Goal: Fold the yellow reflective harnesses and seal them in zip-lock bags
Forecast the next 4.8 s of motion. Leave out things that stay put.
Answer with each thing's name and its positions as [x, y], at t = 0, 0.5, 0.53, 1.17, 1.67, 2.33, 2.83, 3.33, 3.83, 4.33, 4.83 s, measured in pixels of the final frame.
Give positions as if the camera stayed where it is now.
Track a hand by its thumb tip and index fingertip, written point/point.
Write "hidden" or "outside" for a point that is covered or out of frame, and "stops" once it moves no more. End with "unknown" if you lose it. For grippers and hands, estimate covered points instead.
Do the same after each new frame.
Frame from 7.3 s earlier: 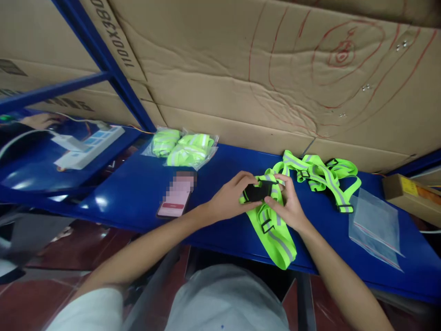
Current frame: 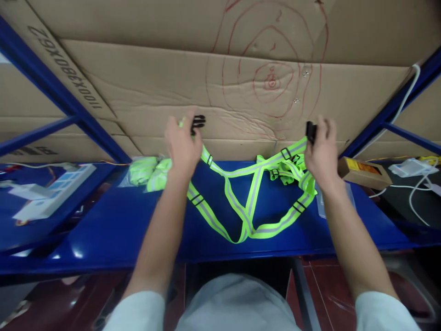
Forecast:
yellow reflective harness with black buckle: [248, 191] [243, 191] [242, 192] [242, 191] [240, 189] [242, 190] [243, 197] [230, 190] [225, 192] [217, 196] [213, 187]
left hand: [195, 131]/[193, 110] [232, 131]/[230, 110] [230, 131]/[229, 110] [238, 134]/[233, 114] [238, 146]/[242, 111] [240, 156]/[252, 130] [239, 168]/[249, 150] [210, 144]/[213, 124] [212, 133]/[215, 117] [222, 153]/[230, 131] [219, 148]/[226, 127]
right hand: [308, 143]/[316, 119] [256, 140]/[255, 116] [256, 140]/[255, 116] [252, 138]/[252, 113] [242, 144]/[245, 116] [240, 145]/[243, 131] unknown

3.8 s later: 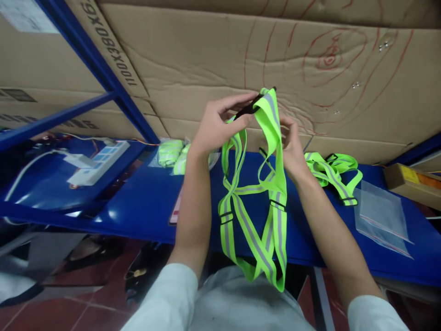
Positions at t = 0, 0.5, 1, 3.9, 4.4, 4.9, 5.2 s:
yellow reflective harness with black buckle: [256, 188] [252, 193] [251, 183] [210, 160] [238, 160] [240, 162] [249, 162]
left hand: [254, 119]/[260, 99] [264, 144]/[278, 117] [272, 138]/[285, 110] unknown
right hand: [263, 146]/[273, 123] [291, 137]/[272, 116] [253, 183]/[236, 168] [238, 242]/[239, 227] [299, 228]/[291, 219] [303, 206]/[319, 181] [250, 163]/[272, 125]

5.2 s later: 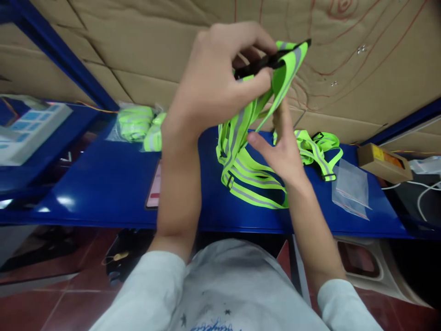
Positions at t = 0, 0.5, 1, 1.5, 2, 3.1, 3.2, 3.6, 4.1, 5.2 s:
yellow reflective harness with black buckle: [245, 133] [268, 141] [282, 141] [288, 175] [284, 183] [292, 191] [292, 192] [283, 192] [279, 196] [283, 200]
left hand: [264, 72]/[280, 54] [294, 81]/[304, 66] [282, 80]/[293, 61] [250, 116]/[254, 122] [242, 137]/[244, 135] [246, 145]/[253, 132] [245, 149]/[251, 135] [240, 147]/[248, 134] [231, 146]/[232, 135] [244, 143]/[250, 137]
right hand: [246, 135]/[275, 86] [247, 125]/[263, 106] [272, 142]/[272, 128] [275, 161]/[270, 168] [268, 160]/[257, 166] [264, 166]/[250, 172] unknown

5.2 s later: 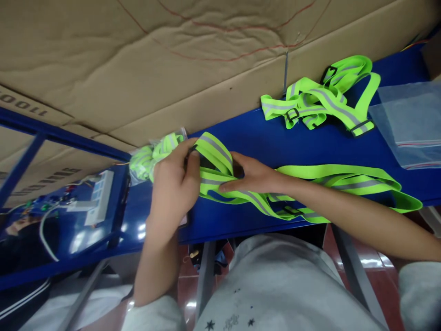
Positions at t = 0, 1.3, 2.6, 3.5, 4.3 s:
yellow reflective harness with black buckle: [279, 195] [278, 199] [268, 199] [280, 185] [281, 188]
left hand: [198, 152]/[206, 140] [219, 163]/[224, 154] [222, 172]/[222, 171] unknown
right hand: [217, 190]/[213, 158] [226, 202]/[214, 196] [231, 207]/[226, 203] [237, 187]/[236, 189] [237, 185]/[241, 186]

